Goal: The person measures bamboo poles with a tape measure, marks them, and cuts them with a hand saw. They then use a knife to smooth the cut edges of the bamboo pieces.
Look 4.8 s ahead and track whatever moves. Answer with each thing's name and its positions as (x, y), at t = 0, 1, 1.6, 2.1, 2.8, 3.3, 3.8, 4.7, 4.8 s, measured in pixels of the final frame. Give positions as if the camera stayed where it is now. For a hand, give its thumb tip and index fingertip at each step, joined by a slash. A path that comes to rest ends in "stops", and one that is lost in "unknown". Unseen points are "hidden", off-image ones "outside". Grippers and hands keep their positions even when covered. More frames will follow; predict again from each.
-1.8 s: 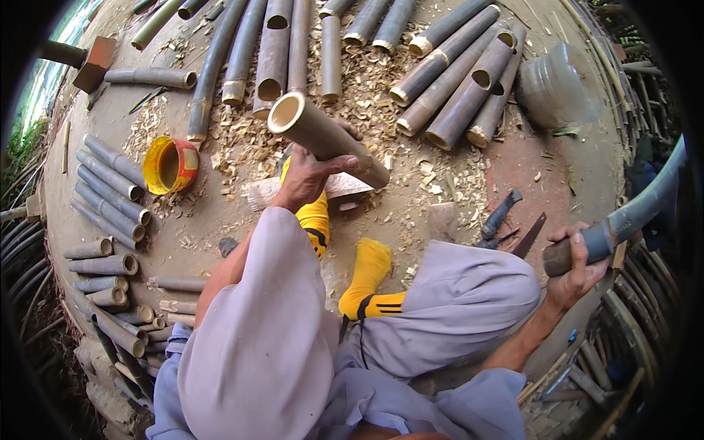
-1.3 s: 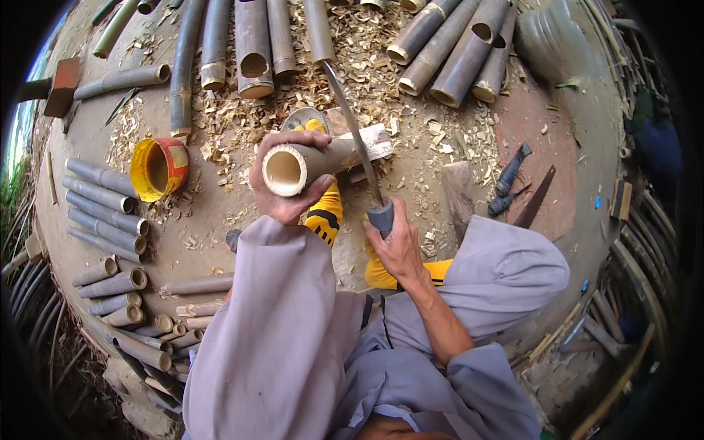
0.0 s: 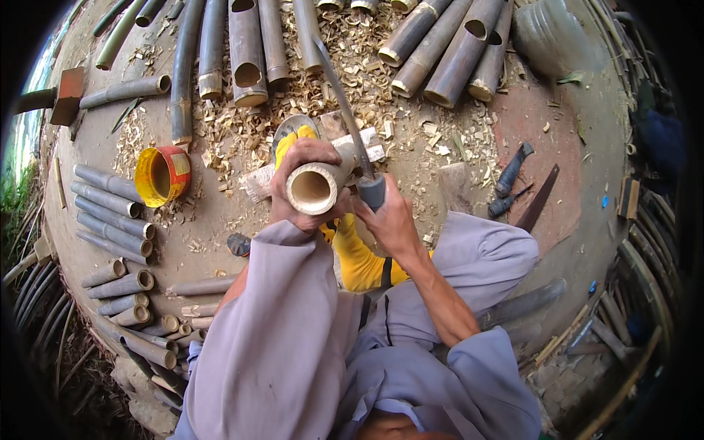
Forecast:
machete with grey handle: (348, 119) (395, 107) (406, 121) (395, 127) (385, 111) (361, 113) (385, 120) (348, 132) (350, 134)
short bamboo tube with node ring: (326, 174) (314, 170) (307, 172) (311, 170) (304, 169) (309, 177) (291, 153) (292, 150) (298, 155)
left hand: (350, 196)/(333, 162) (333, 183)/(306, 148) (324, 184)/(293, 152) (326, 181)/(294, 149) (321, 175)/(284, 144) (321, 194)/(303, 157) (280, 157)/(253, 132) (277, 145)/(256, 121) (288, 151)/(263, 125)
right hand: (356, 202)/(374, 185) (370, 205)/(390, 188) (361, 210)/(378, 190) (349, 207)/(368, 188) (353, 207)/(375, 189) (365, 200)/(385, 180) (379, 202)/(394, 190) (358, 187)/(374, 179) (357, 189)/(373, 181)

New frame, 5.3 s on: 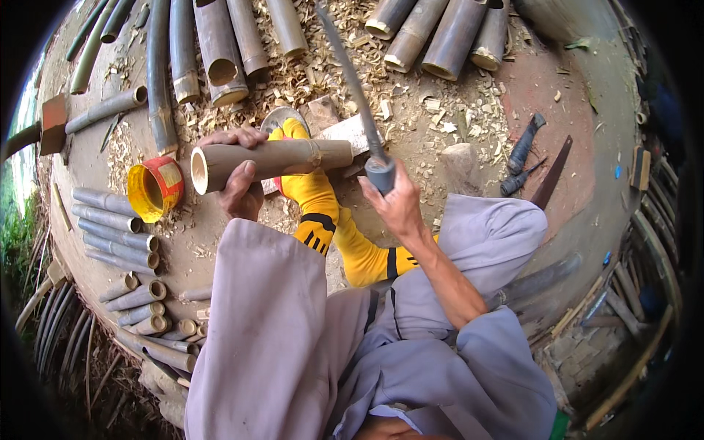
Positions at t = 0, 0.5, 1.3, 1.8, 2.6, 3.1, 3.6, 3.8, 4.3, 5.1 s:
machete with grey handle: (359, 101) (389, 94) (391, 93) (343, 119) (405, 100) (352, 116) (349, 119) (396, 93) stops
short bamboo tube with node ring: (272, 162) (274, 153) (277, 161) (282, 160) (281, 163) (282, 168) (274, 149) (277, 154) (280, 164) (283, 178)
left hand: (253, 166)/(231, 131) (240, 136)/(220, 126) (252, 176)/(229, 145) (255, 176)/(239, 136) (254, 172)/(229, 142) (271, 184)/(248, 143) (231, 144)/(218, 121) (240, 150)/(220, 132) (259, 179)/(233, 144) (267, 212)/(239, 165)
right hand: (364, 180)/(380, 167) (368, 180)/(386, 164) (369, 178)/(384, 165) (363, 180)/(374, 168) (367, 183)/(383, 168) (365, 182)/(375, 166) (368, 184)/(382, 169) (372, 181)/(393, 161) (361, 179)/(379, 160) (366, 183)/(379, 168)

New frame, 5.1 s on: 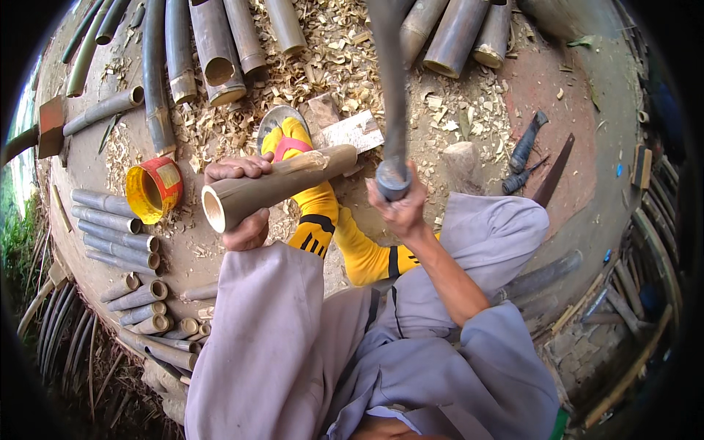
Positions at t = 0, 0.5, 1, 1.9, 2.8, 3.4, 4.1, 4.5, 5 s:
machete with grey handle: (394, 93) (339, 119) (391, 114) (387, 94) (337, 117) (350, 108) (355, 125) (358, 129) (338, 118)
short bamboo tube with node ring: (279, 183) (281, 193) (302, 115) (270, 155) (276, 155) (277, 147) (278, 156) (282, 160) (271, 154)
left hand: (264, 218)/(234, 172) (267, 229)/(249, 186) (308, 137)/(303, 122) (234, 136)/(223, 122) (249, 154)/(230, 121) (216, 126)/(210, 114) (237, 157)/(216, 128) (253, 173)/(233, 134) (224, 164)/(217, 126)
right hand: (364, 183)/(377, 167) (360, 187)/(371, 173) (382, 184)/(390, 178) (366, 189)/(382, 168) (361, 180)/(376, 166) (366, 183)/(378, 169) (360, 177)/(376, 160) (359, 176)/(371, 163) (355, 181)/(368, 168)

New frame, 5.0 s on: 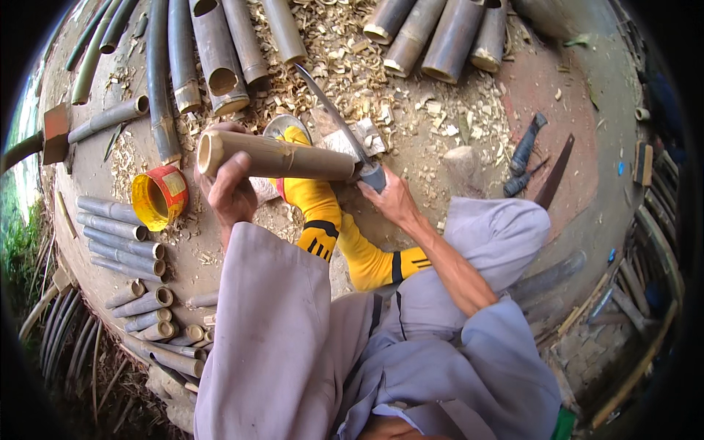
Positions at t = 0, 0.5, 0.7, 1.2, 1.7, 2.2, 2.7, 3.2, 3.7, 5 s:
machete with grey handle: (341, 124) (349, 120) (402, 100) (340, 122) (339, 116) (337, 120) (342, 113) (379, 93) (403, 97) (433, 118)
short bamboo tube with node ring: (277, 158) (276, 168) (276, 164) (275, 168) (274, 166) (278, 177) (275, 170) (278, 167) (279, 182) (337, 51)
short smooth brown bamboo tube: (284, 32) (284, 32) (284, 32) (284, 32) (284, 32) (284, 32) (284, 32) (284, 32) (284, 32) (280, 15)
left hand: (232, 168)/(225, 131) (224, 158)/(208, 145) (232, 170)/(213, 148) (236, 172)/(217, 141) (220, 153)/(205, 145) (246, 181)/(223, 153) (258, 180)/(236, 143) (242, 195)/(208, 166) (250, 225)/(224, 191) (300, 53)/(276, 57)
right hand: (359, 185)/(371, 172) (366, 176)/(376, 166) (367, 186)/(382, 170) (362, 188)/(373, 171) (361, 180)/(374, 168) (356, 185)/(367, 173) (357, 187)/(370, 176) (371, 179)/(381, 163) (367, 187)/(377, 171) (413, 193)/(420, 188)

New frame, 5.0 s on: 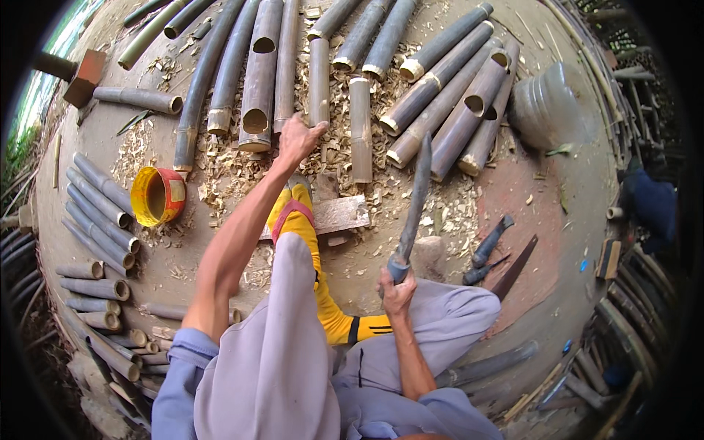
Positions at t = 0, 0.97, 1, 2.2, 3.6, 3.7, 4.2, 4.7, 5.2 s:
machete with grey handle: (415, 209) (372, 202) (369, 200) (355, 186) (375, 190) (338, 203) (343, 191) stops
short smooth brown bamboo tube: (319, 84) (281, 178) (281, 182) (283, 198) (288, 213) (288, 205) (288, 208) (290, 202) (286, 213)
left hand: (324, 123)/(302, 120) (270, 165)/(263, 147) (270, 166)/(261, 149) (262, 170)/(251, 157) (285, 211)/(270, 180) (285, 200)/(269, 173) (269, 192)/(255, 171) (273, 188)/(259, 166) (264, 210)/(249, 182)
right hand: (383, 268)/(390, 266) (361, 270)/(375, 260) (359, 270)/(373, 260) (347, 253)/(359, 244) (341, 254)/(356, 244) (337, 249)/(349, 242) (342, 245)/(356, 238) (347, 249)/(361, 242) (346, 241)/(359, 236)

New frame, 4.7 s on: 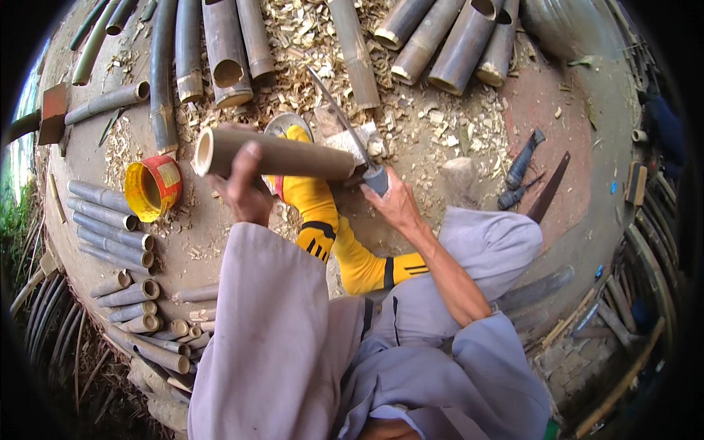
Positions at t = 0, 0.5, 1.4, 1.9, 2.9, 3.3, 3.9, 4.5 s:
machete with grey handle: (349, 126) (345, 124) (342, 124) (336, 121) (361, 105) (356, 106) (394, 110) (341, 121)
short smooth brown bamboo tube: (276, 156) (272, 174) (268, 167) (276, 180) (281, 177) (277, 178) (273, 170) (269, 173)
left hand: (251, 147)/(230, 125) (247, 177)/(222, 149) (210, 161)/(200, 141) (258, 189)/(226, 160) (274, 193)/(241, 156) (273, 197)/(244, 152) (234, 160)/(206, 147) (238, 174)/(211, 145)
right hand: (363, 186)/(378, 175) (360, 177)/(374, 169) (360, 187)/(374, 176) (355, 187)/(370, 175) (362, 200)/(374, 184) (360, 198)/(373, 185) (360, 199)/(381, 175) (359, 182)/(374, 175)

